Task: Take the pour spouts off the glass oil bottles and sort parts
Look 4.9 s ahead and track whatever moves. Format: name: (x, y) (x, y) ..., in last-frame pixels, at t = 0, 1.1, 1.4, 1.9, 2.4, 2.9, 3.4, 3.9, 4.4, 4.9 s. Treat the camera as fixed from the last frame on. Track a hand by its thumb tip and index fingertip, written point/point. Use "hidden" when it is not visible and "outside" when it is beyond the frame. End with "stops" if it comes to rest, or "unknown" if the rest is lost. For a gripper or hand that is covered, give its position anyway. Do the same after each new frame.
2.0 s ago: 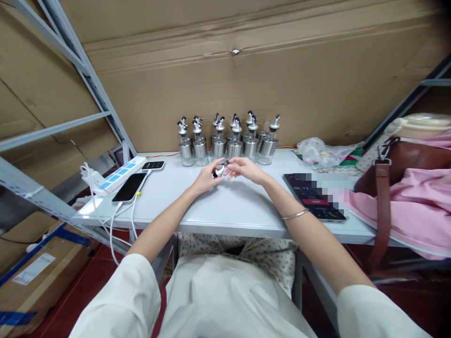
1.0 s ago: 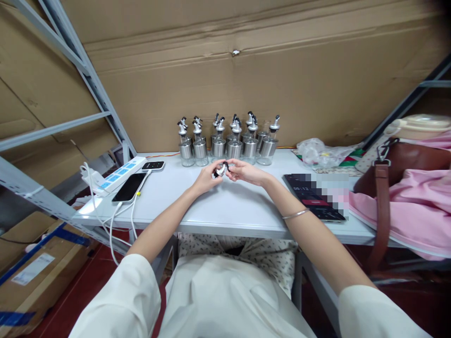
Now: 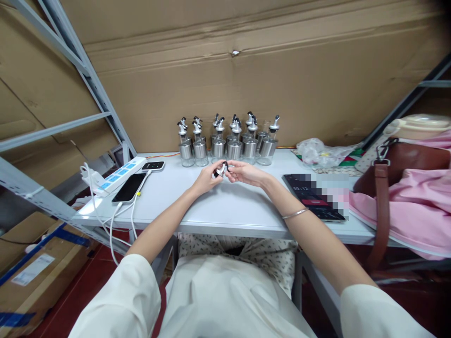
silver and black pour spout: (221, 170) (221, 170) (222, 170) (222, 170) (223, 170) (222, 170) (220, 169) (220, 168) (225, 171) (231, 170)
left hand: (219, 178)/(226, 163) (220, 179)/(224, 163) (221, 178)/(224, 163) (222, 178)/(223, 163) (222, 177)/(225, 162) (222, 178)/(225, 161) (221, 178)/(223, 160) (223, 178)/(223, 159) (225, 170)/(221, 161) (224, 168)/(225, 164)

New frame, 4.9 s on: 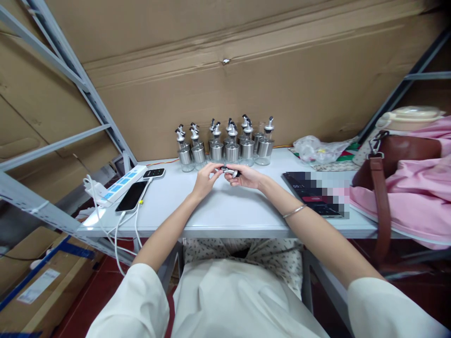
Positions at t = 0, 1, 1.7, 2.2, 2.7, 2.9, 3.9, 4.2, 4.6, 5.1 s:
silver and black pour spout: (230, 173) (230, 175) (237, 168) (291, 94) (259, 108) (257, 112) (239, 147) (238, 136) (233, 152) (233, 159)
glass oil bottle with steel sleeve: (258, 142) (258, 142) (258, 142) (258, 142) (257, 140) (258, 140) (229, 185) (234, 186) stops
left hand: (223, 171)/(224, 168) (223, 174)/(224, 175) (216, 171)/(220, 168) (223, 178)/(226, 177) (224, 179)/(227, 178) (224, 180)/(228, 178) (242, 200)/(234, 192) (241, 202)/(230, 194) stops
right hand: (225, 166)/(225, 172) (224, 169)/(228, 173) (230, 166)/(226, 165) (284, 97)/(288, 85) (257, 118)/(256, 122) (254, 122)/(254, 126) (232, 163)/(231, 164) (234, 137)/(229, 127) (228, 142)/(234, 142) (230, 150)/(234, 150)

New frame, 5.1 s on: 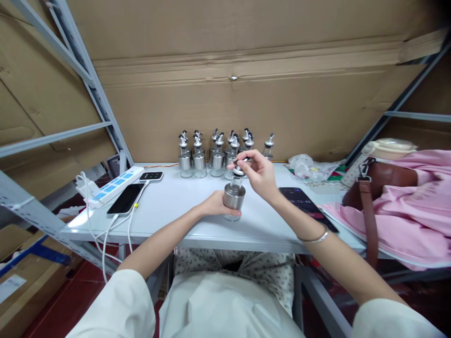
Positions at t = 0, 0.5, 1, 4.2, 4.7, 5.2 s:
silver and black pour spout: (239, 170) (241, 172) (278, 157) (261, 134) stops
glass oil bottle with steel sleeve: (233, 198) (235, 198) (258, 180) (257, 150) stops
left hand: (241, 216)/(230, 206) (243, 216)/(236, 204) (229, 198)/(231, 188) (175, 152)/(184, 153) (170, 151)/(175, 154) (171, 161)/(167, 162)
right hand: (237, 161)/(240, 161) (240, 167)/(240, 166) (268, 160)/(278, 147) (268, 147)/(259, 150) (283, 152)/(281, 154) (268, 158)/(278, 159)

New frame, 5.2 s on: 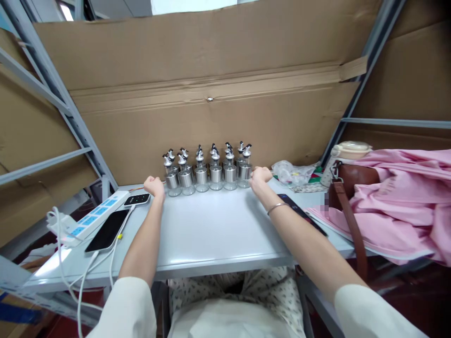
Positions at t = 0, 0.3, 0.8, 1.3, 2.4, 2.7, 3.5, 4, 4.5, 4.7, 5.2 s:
glass oil bottle with steel sleeve: (172, 181) (172, 181) (171, 182) (181, 186) (215, 207) (202, 230) (211, 206) (166, 187) (172, 183) stops
silver and black pour spout: (167, 161) (167, 161) (167, 162) (190, 173) (225, 188) (222, 192) (231, 178) (235, 174) (231, 176) (224, 177) (208, 187)
left hand: (158, 181)/(153, 184) (157, 192)/(152, 194) (179, 186)/(162, 179) (184, 194)/(178, 185) (218, 225)/(222, 210) (192, 237)/(213, 236) (215, 216)/(217, 208) (176, 193)/(164, 185) (178, 191)/(162, 175) (202, 190)/(194, 173) (206, 194)/(207, 188)
right hand: (253, 169)/(262, 169) (239, 176)/(250, 178) (217, 209)/(224, 198) (221, 182)/(232, 184) (210, 191)/(214, 195) (214, 193)/(218, 198) (220, 174)/(226, 174) (226, 171)/(235, 168) (221, 173)/(229, 174) (218, 176)/(220, 180) (207, 187)/(208, 185)

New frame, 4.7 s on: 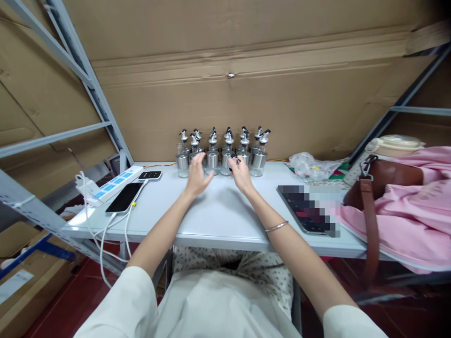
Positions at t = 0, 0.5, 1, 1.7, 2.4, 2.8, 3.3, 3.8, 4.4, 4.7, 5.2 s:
silver and black pour spout: (235, 161) (218, 170) (217, 174) (213, 179) (214, 180) (215, 181) (218, 183) stops
black rubber spout stopper: hidden (213, 173) (214, 180) (212, 184) (213, 185) (214, 185) (217, 188) stops
left hand: (212, 172)/(205, 154) (215, 176)/(217, 170) (221, 183)/(220, 173) (220, 181)/(216, 183) (220, 183)/(216, 185) (221, 184)/(216, 185) (227, 188)/(213, 194) (224, 189)/(218, 192) (223, 189)/(219, 191) stops
right hand: (229, 159)/(231, 164) (217, 169)/(218, 168) (211, 175)/(215, 170) (221, 167)/(224, 175) (234, 189)/(224, 190) (231, 183)/(225, 185) (218, 173)/(225, 181) (218, 177)/(222, 182) stops

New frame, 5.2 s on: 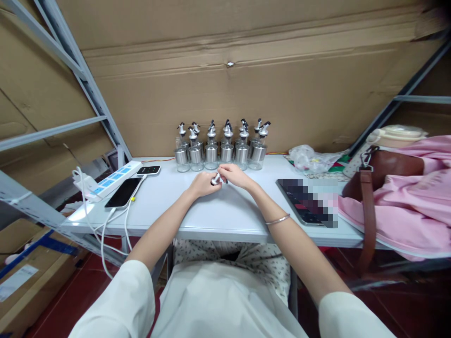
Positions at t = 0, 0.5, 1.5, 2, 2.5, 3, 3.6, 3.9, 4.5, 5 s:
silver and black pour spout: (216, 178) (209, 168) (213, 172) (217, 170) (222, 166) (210, 166) (208, 166) (203, 168) (205, 175) (203, 174)
small black spout cap: hidden (227, 162) (228, 191) (228, 191) (228, 191) (228, 191) (228, 191) (228, 191) hidden hidden
black rubber spout stopper: (215, 182) hidden hidden hidden hidden (213, 167) (216, 166) (222, 161) (210, 181) (209, 192)
left hand: (219, 184)/(218, 185) (210, 167)/(213, 168) (216, 168)/(219, 170) (215, 168)/(215, 151) (217, 164)/(212, 174) (208, 159)/(202, 170) (205, 155)/(196, 168) (199, 164)/(197, 173) (204, 178)/(204, 177) (204, 177)/(204, 174)
right hand: (218, 171)/(222, 178) (224, 159)/(227, 167) (223, 178)/(224, 180) (218, 167)/(219, 171) unknown

